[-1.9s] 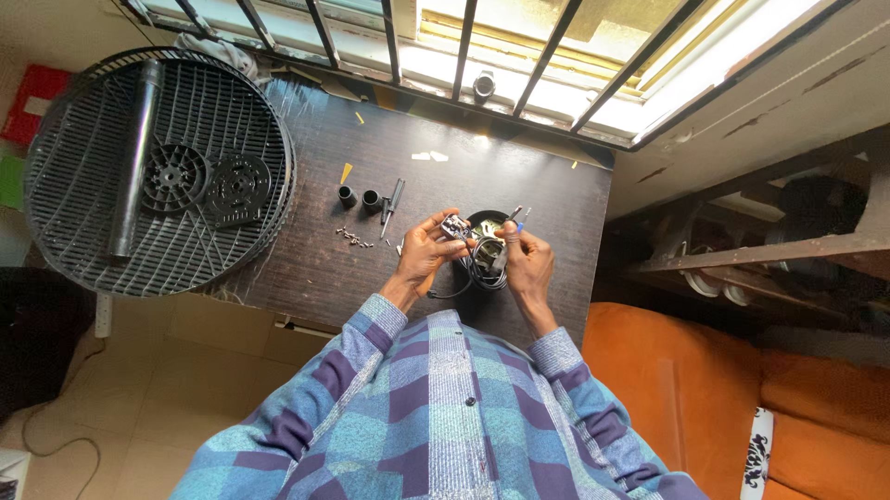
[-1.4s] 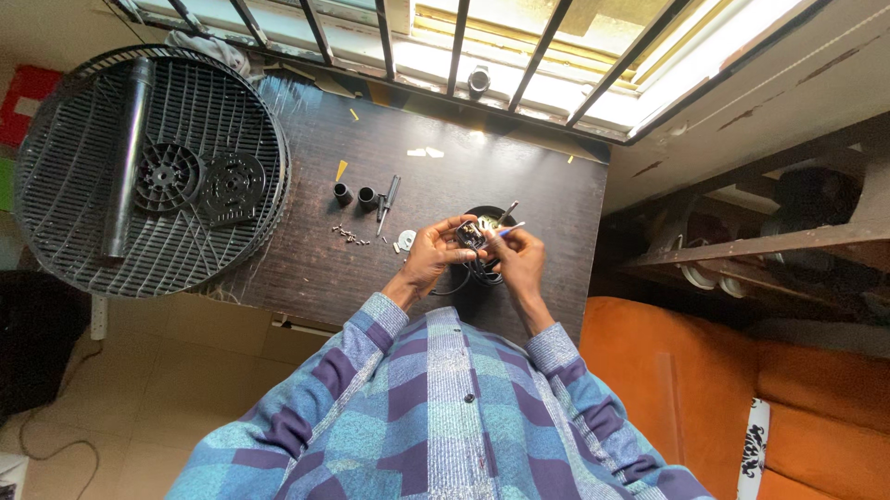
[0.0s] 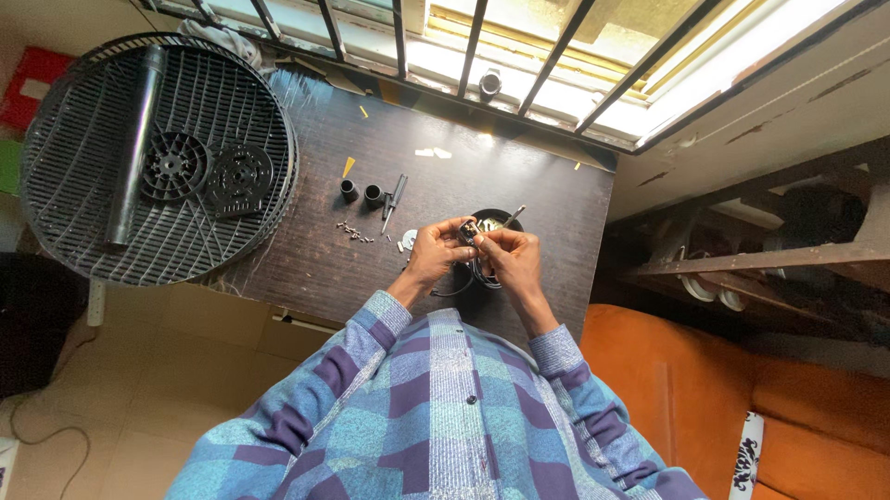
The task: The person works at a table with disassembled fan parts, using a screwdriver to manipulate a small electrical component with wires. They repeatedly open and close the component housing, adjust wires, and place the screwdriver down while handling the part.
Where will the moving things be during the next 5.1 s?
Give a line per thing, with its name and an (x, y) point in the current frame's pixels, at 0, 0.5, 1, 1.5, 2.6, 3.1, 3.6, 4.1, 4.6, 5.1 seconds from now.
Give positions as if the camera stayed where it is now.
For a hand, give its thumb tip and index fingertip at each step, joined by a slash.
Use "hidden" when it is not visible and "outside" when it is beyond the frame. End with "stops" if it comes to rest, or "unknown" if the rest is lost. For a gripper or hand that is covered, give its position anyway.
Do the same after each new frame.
left hand: (472, 252)/(473, 222) (470, 249)/(471, 221) (470, 251)/(471, 224) (470, 252)/(470, 224) (459, 243)/(457, 216) (448, 226)/(454, 210) (448, 224)/(458, 210) (453, 224)/(464, 210) (461, 242)/(461, 214) (465, 244)/(465, 215)
right hand: (478, 237)/(475, 242) (478, 241)/(476, 241) (472, 244)/(473, 243) (476, 237)/(473, 239) (470, 253)/(475, 251) (469, 248)/(473, 248) (471, 246)/(473, 248) (473, 245)/(475, 245) (466, 251)/(470, 250) (478, 236)/(474, 249)

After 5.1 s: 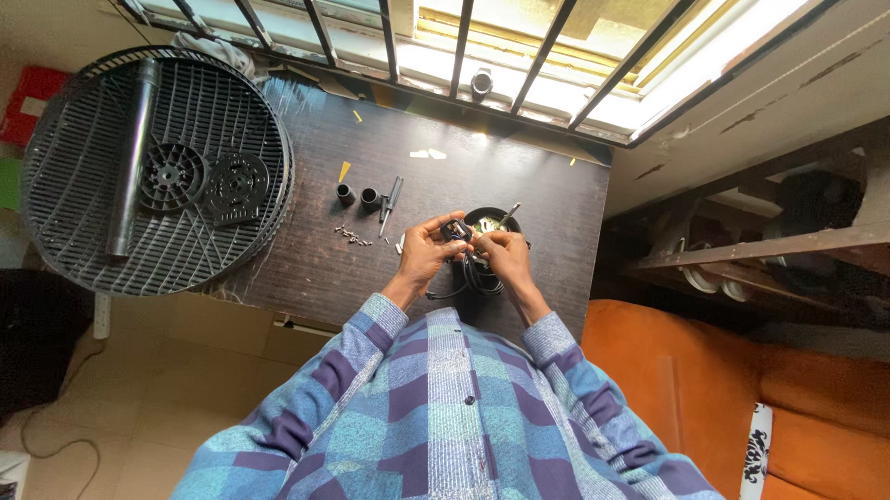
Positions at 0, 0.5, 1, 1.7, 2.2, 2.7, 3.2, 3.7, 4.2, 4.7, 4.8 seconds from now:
blue and clear tester screwdriver: hidden hidden (497, 212) (482, 230) (483, 231) (482, 230) (478, 235) (516, 219) (499, 229) stops
left hand: (463, 243)/(463, 214) (467, 249)/(469, 218) (450, 234)/(434, 207) (452, 236)/(441, 207) (451, 238)/(446, 208) (453, 239)/(446, 210) (455, 240)/(450, 211) (462, 241)/(461, 213) stops
right hand: (477, 234)/(472, 248) (467, 240)/(463, 245) (507, 221)/(502, 217) (483, 232)/(484, 224) (484, 230)/(486, 225) (487, 230)/(487, 226) (481, 233)/(483, 229) (500, 209)/(499, 229) (474, 231)/(472, 234) (478, 230)/(476, 237) (478, 229)/(477, 239)

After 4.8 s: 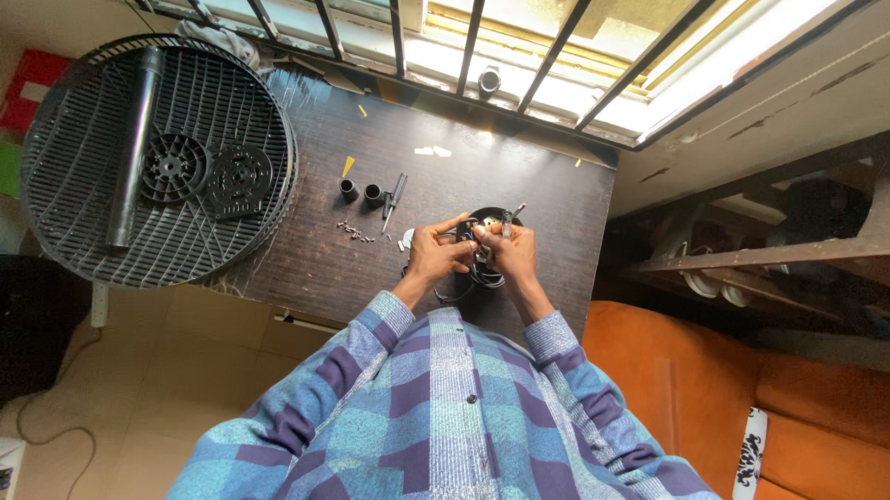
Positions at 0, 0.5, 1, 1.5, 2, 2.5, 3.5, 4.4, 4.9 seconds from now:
black electrical plug with cord: (464, 232) (463, 232) (463, 232) (454, 221) stops
blue and clear tester screwdriver: (506, 228) (502, 228) (504, 229) (490, 240) (488, 241) (489, 241) (496, 224) stops
left hand: (473, 245)/(468, 214) (473, 245)/(465, 215) (473, 244)/(468, 219) (459, 233)/(454, 209) (458, 232)/(449, 209) (455, 232)/(450, 207) (455, 230)/(440, 200) (460, 231)/(449, 200) (458, 234)/(447, 202)
right hand: (479, 228)/(478, 238) (481, 223)/(481, 239) (480, 225)/(479, 240) (468, 238)/(469, 255) (467, 240)/(469, 255) (469, 237)/(473, 255) (494, 220)/(492, 216) (499, 208)/(508, 195) (489, 215)/(499, 197)

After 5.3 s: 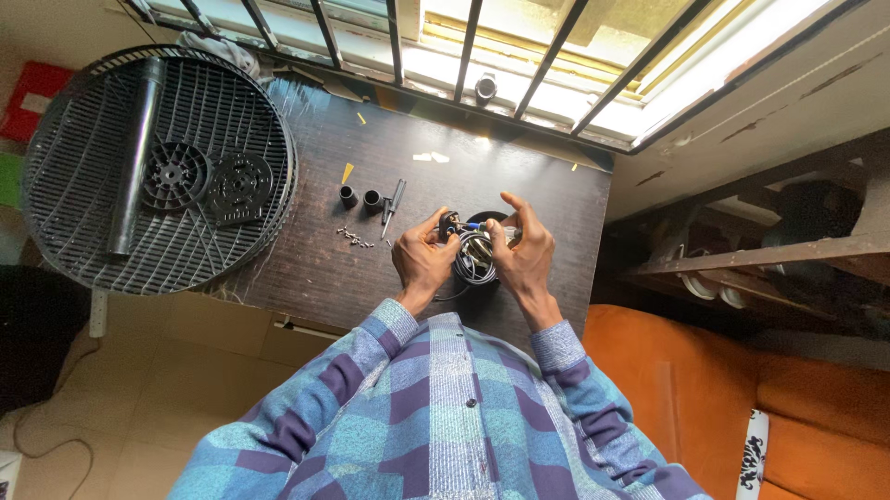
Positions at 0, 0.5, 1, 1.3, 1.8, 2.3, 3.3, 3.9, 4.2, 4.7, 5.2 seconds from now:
blue and clear tester screwdriver: (489, 228) (491, 225) (509, 220) (505, 222) (501, 226) (498, 230) (499, 229) (499, 230) (499, 231) (490, 235) (488, 239)
left hand: (456, 237)/(444, 206) (458, 232)/(446, 202) (467, 222)/(456, 194) (466, 226)/(455, 198) (463, 231)/(452, 202) (461, 231)/(451, 202) (460, 234)/(450, 203) stops
right hand: (492, 221)/(504, 196) (492, 219)/(503, 193) (508, 219)/(517, 188) (505, 211)/(504, 212) (505, 217)/(508, 199) (500, 221)/(505, 203) (497, 229)/(517, 191) (498, 231)/(512, 199) (498, 226)/(502, 209) (488, 240)/(488, 232) (489, 241)/(488, 233)

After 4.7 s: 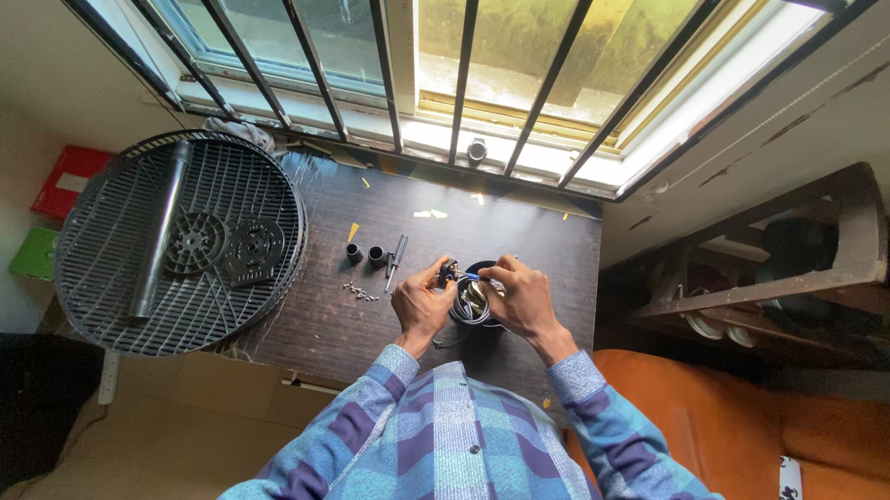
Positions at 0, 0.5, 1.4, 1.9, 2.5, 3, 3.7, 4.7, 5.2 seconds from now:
black electrical plug with cord: (446, 272) (448, 273) (384, 310) (388, 308) (389, 302) stops
blue and clear tester screwdriver: (484, 279) (483, 282) (434, 310) (422, 314) (423, 309) (423, 309) (426, 304) stops
left hand: (452, 282)/(445, 256) (451, 282)/(447, 256) (394, 322)/(375, 301) (396, 321)/(374, 295) (396, 315)/(375, 288) (397, 315)/(378, 287) stops
right hand: (482, 284)/(482, 276) (483, 284)/(482, 277) (427, 314)/(429, 307) (416, 316)/(418, 307) (417, 310)/(418, 302) (413, 316)/(414, 299) (416, 299)/(421, 304) (417, 302)/(423, 296) (424, 302)/(427, 294)

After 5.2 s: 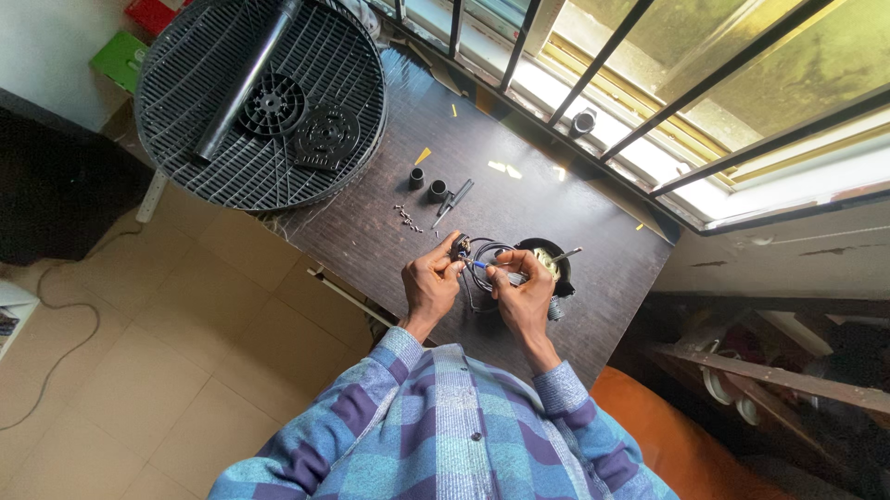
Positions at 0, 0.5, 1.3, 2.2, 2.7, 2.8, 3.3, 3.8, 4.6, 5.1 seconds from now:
black electrical plug with cord: (460, 249) (460, 247) (438, 263) (442, 263) (451, 255) (453, 256) (452, 259) (449, 265) (439, 276) (415, 266)
blue and clear tester screwdriver: (498, 271) (523, 277) hidden hidden hidden hidden hidden hidden hidden hidden
left hand: (461, 263)/(455, 230) (461, 261)/(453, 229) (440, 270)/(431, 256) (428, 255)/(433, 250) (437, 250)/(444, 243) (444, 254)/(448, 244) (447, 257)/(448, 246) (448, 265)/(448, 258) (440, 279)/(438, 275) (422, 267)/(420, 269)
right hand: (493, 268)/(499, 261) (537, 262)/(530, 274) (586, 302)/(589, 294) (462, 266)/(464, 272) (465, 261)/(470, 249) (463, 264)/(462, 253) (467, 265)/(465, 270) (465, 268)/(460, 270) (456, 277)/(450, 281) (454, 242)/(448, 228)

